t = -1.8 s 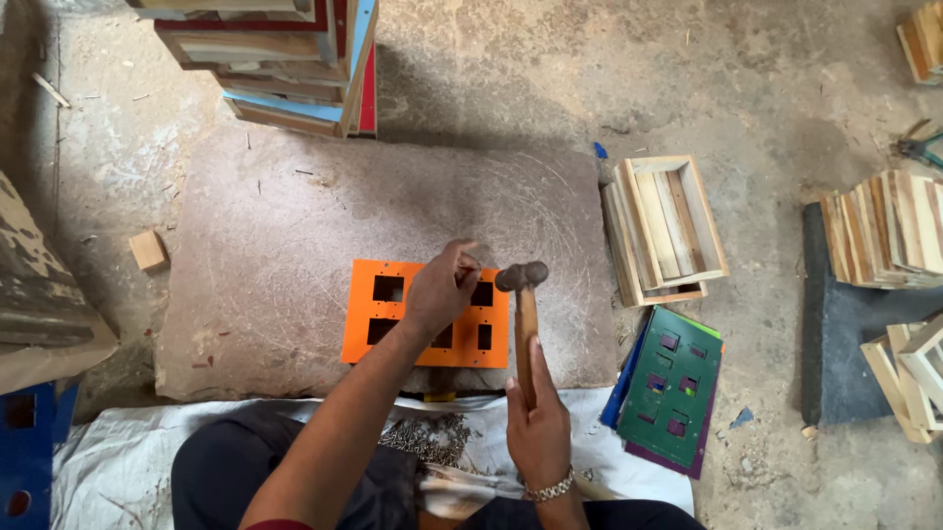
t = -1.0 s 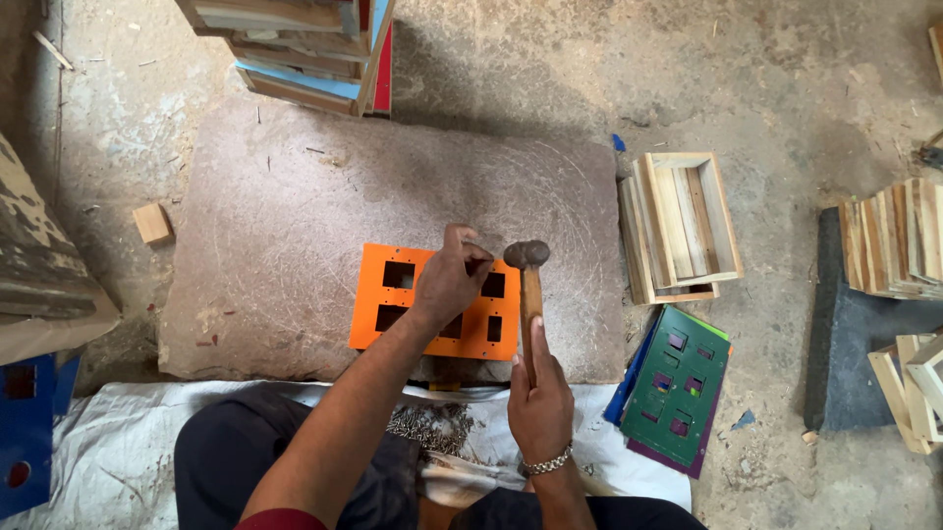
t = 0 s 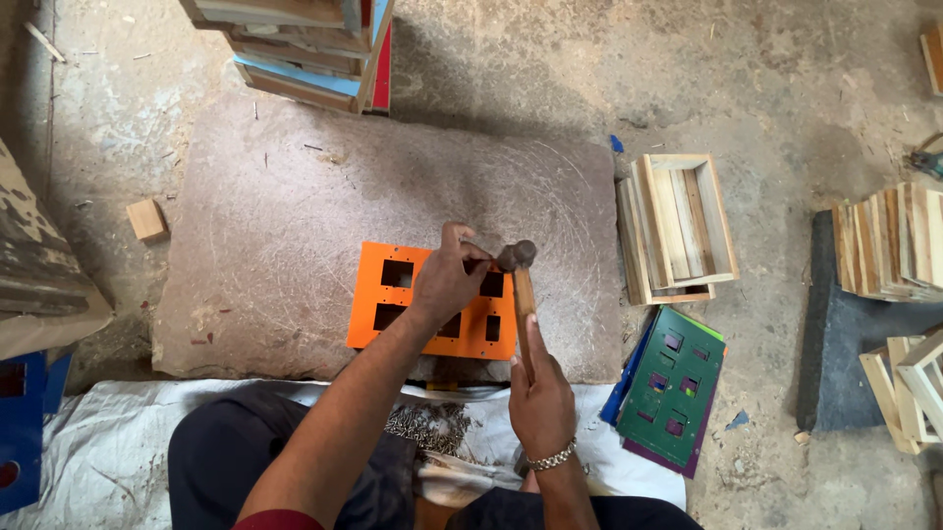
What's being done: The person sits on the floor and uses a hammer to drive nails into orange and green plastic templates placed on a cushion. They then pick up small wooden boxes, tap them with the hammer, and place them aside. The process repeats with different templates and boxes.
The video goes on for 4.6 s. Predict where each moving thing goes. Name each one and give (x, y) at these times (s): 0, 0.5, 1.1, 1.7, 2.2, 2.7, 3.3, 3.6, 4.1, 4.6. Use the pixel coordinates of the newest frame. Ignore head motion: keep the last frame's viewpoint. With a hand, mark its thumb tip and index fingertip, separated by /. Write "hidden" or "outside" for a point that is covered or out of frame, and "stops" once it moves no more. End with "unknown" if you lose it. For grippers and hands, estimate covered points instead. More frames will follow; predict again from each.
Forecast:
ball-peen hammer with wooden handle: (523, 303) (540, 299) (526, 287) (550, 380) (549, 401) (517, 415) (517, 415) (517, 415) (522, 421) (535, 415)
left hand: (487, 266)/(469, 233) (484, 265)/(467, 232) (468, 259)/(459, 239) (472, 258)/(461, 240) (428, 463)/(430, 452) (403, 447)/(410, 440) (405, 440)/(410, 435) (407, 442)/(410, 442) (415, 452)/(412, 445) (388, 368)/(394, 356)
right hand: (515, 359)/(534, 316) (526, 360)/(551, 321) (515, 351)/(538, 312) (518, 420)/(558, 391) (511, 427)/(558, 408) (375, 406)/(379, 388) (348, 364)/(361, 341) (346, 373)/(351, 336) (493, 465)/(525, 436) (505, 443)/(560, 412)

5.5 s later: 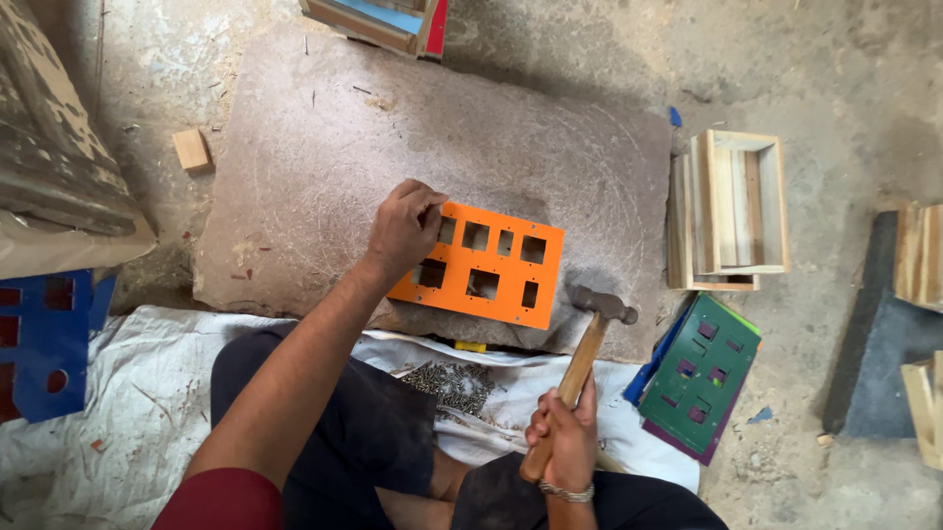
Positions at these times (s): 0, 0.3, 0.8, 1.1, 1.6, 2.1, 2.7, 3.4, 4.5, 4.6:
ball-peen hammer with wooden handle: (581, 368) (548, 359) (467, 247) (466, 238) (492, 229) (458, 236) (496, 332) (503, 380) (499, 314) (514, 349)
wooden box with orange cut-out faceplate: (476, 265) (476, 265) (476, 265) (476, 265) (476, 265) (476, 265) (476, 265) (442, 252) (474, 240) (470, 240)
left hand: (438, 204)/(443, 199) (434, 204)/(438, 202) (430, 200)/(408, 156) (427, 199)/(404, 153) (423, 200)/(396, 150) (417, 189)/(404, 173) (417, 193)/(405, 173) (400, 260)/(375, 256) (454, 275)/(438, 211) (455, 280)/(439, 214)
right hand: (554, 392)/(581, 362) (513, 408)/(562, 372) (460, 313)/(481, 265) (460, 305)/(477, 254) (477, 302)/(504, 252) (454, 304)/(473, 253) (474, 394)/(508, 351) (476, 426)/(513, 376) (477, 387)/(508, 334) (485, 417)/(525, 372)

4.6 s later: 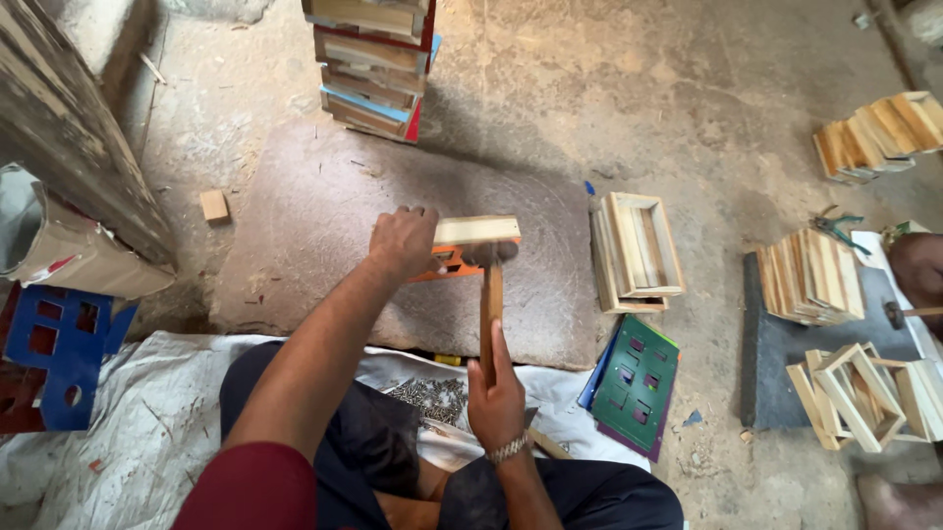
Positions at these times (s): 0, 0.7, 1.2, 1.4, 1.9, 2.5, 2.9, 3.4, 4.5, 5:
ball-peen hammer with wooden handle: (491, 306) (522, 388) (519, 382) (520, 382) (521, 362) (525, 378) (524, 371) (522, 362) (507, 262) (506, 269)
wooden box with orange cut-out faceplate: (452, 244) (423, 279) (432, 278) (442, 274) (433, 277) stops
left hand: (443, 272)/(430, 225) (431, 298)/(434, 295) (436, 254)/(426, 235) (442, 250)/(428, 237) (449, 417)/(448, 406) (464, 365)/(467, 358) (474, 238)/(477, 232) (479, 236)/(482, 231) (473, 239)/(465, 201) (473, 240)/(459, 200)
right hand: (473, 364)/(501, 323) (499, 423)/(532, 387) (500, 409)/(529, 378) (501, 409)/(531, 380) (500, 394)/(534, 357) (510, 401)/(535, 373) (508, 393)/(533, 369) (514, 380)/(534, 360) (501, 307)/(514, 269) (503, 315)/(517, 277)

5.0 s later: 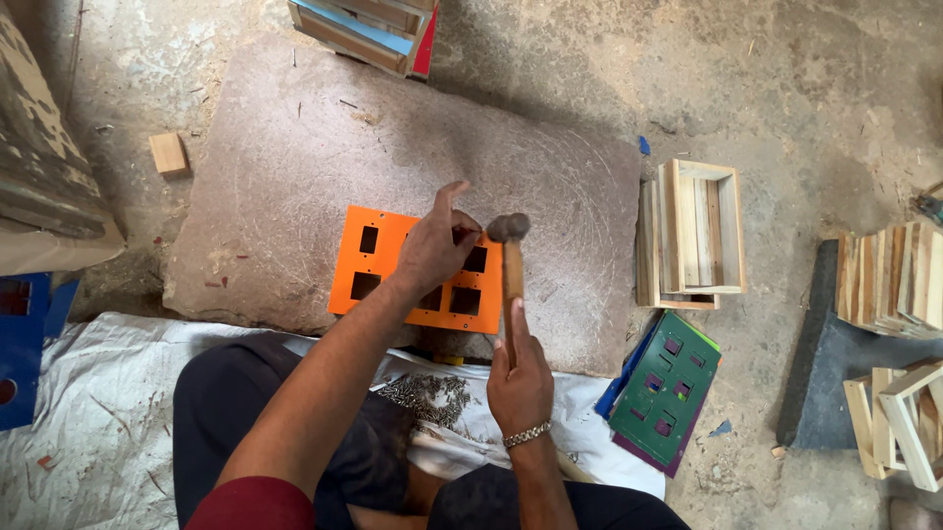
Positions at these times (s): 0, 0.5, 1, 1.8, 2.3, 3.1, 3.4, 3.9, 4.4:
ball-peen hammer with wooden handle: (513, 283) (641, 283) (560, 268) (529, 395) (527, 414) (534, 409) (532, 401) (523, 378) (423, 264)
left hand: (474, 237)/(460, 181) (459, 230)/(452, 178) (458, 231)/(451, 181) (475, 381)/(472, 376) (427, 434)/(430, 429) (393, 310)/(399, 299) (376, 218)/(384, 211) (379, 215)/(382, 212) (375, 212)/(356, 166)
right hand: (502, 342)/(525, 297) (564, 341)/(599, 324) (524, 323)/(559, 298) (512, 422)/(543, 389) (513, 437)/(546, 404) (516, 431)/(549, 395) (514, 425)/(546, 393) (487, 421)/(533, 383) (416, 327)/(434, 277)

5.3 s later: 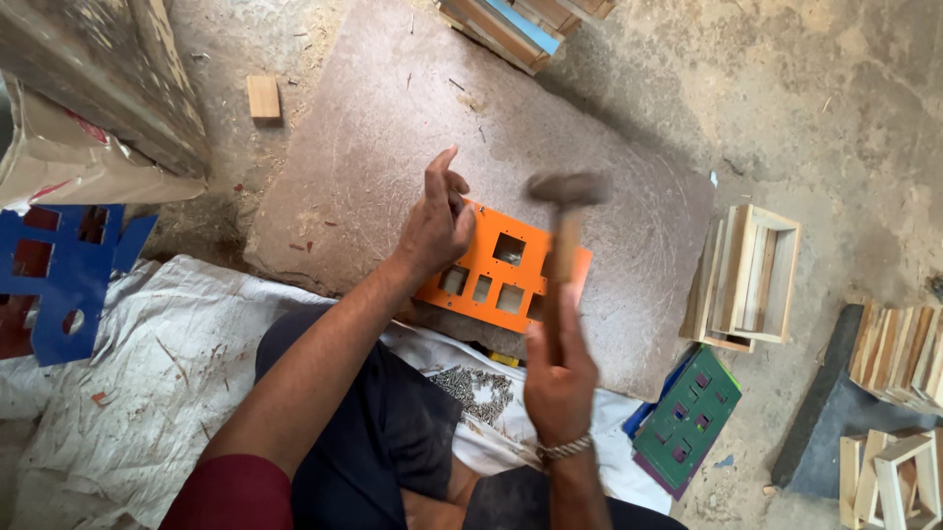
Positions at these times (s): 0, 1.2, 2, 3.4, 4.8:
ball-peen hammer with wooden handle: (563, 261) (602, 380) (610, 430) (625, 404) (628, 419)
wooden box with orange cut-out faceplate: (504, 272) (504, 272) (545, 344) hidden hidden
open shallow wooden box: (763, 274) (763, 274) (763, 274) (763, 274) (536, 276)
left hand: (463, 207)/(447, 148) (455, 227)/(457, 201) (481, 400)/(505, 397) outside (584, 378)/(564, 344)
right hand: (534, 326)/(568, 284) (562, 425)/(607, 393) (591, 439)/(622, 424) (604, 422)/(629, 405) (617, 423)/(609, 409)

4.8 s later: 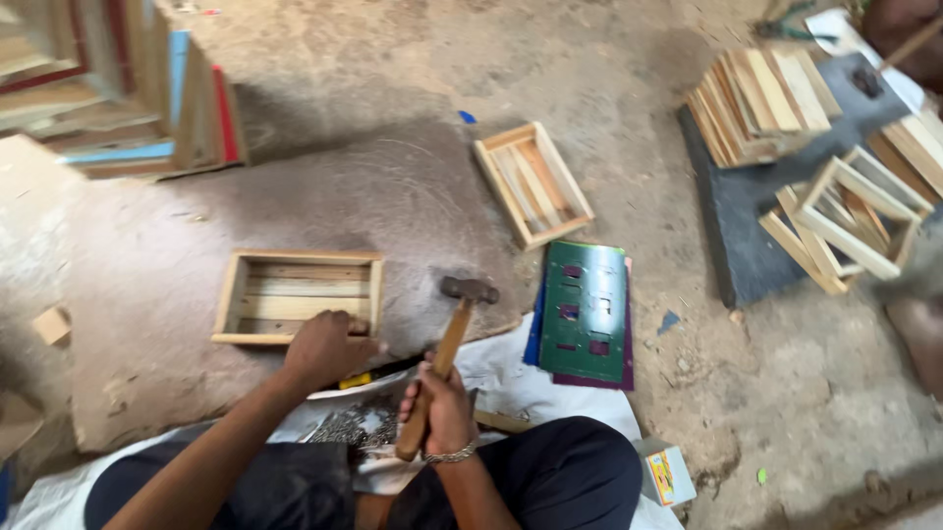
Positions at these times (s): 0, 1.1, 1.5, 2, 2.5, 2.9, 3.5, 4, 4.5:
ball-peen hammer with wooden handle: (443, 353) (411, 323) (376, 295) (398, 423) (298, 374) (314, 378) (422, 391) (396, 349) (422, 365)
open shallow wooden box: (301, 297) (251, 301) (249, 302) (233, 302) (318, 287) (312, 285) (252, 330) (273, 339) (281, 335)
left hand: (381, 347)/(355, 332) (224, 315)/(220, 285) (229, 318)/(216, 280) (212, 344)/(76, 311) (264, 327)/(239, 317) (261, 328)/(237, 313) (200, 319)/(184, 310) (264, 329)/(249, 312) (284, 321)/(248, 297)
right hand: (426, 363)/(426, 356) (387, 386)/(401, 366) (370, 355)/(379, 339) (378, 496)/(393, 482) (199, 449)/(226, 431) (308, 449)/(322, 436) (402, 423)/(410, 418) (368, 426)/(390, 412) (387, 434)/(405, 421)

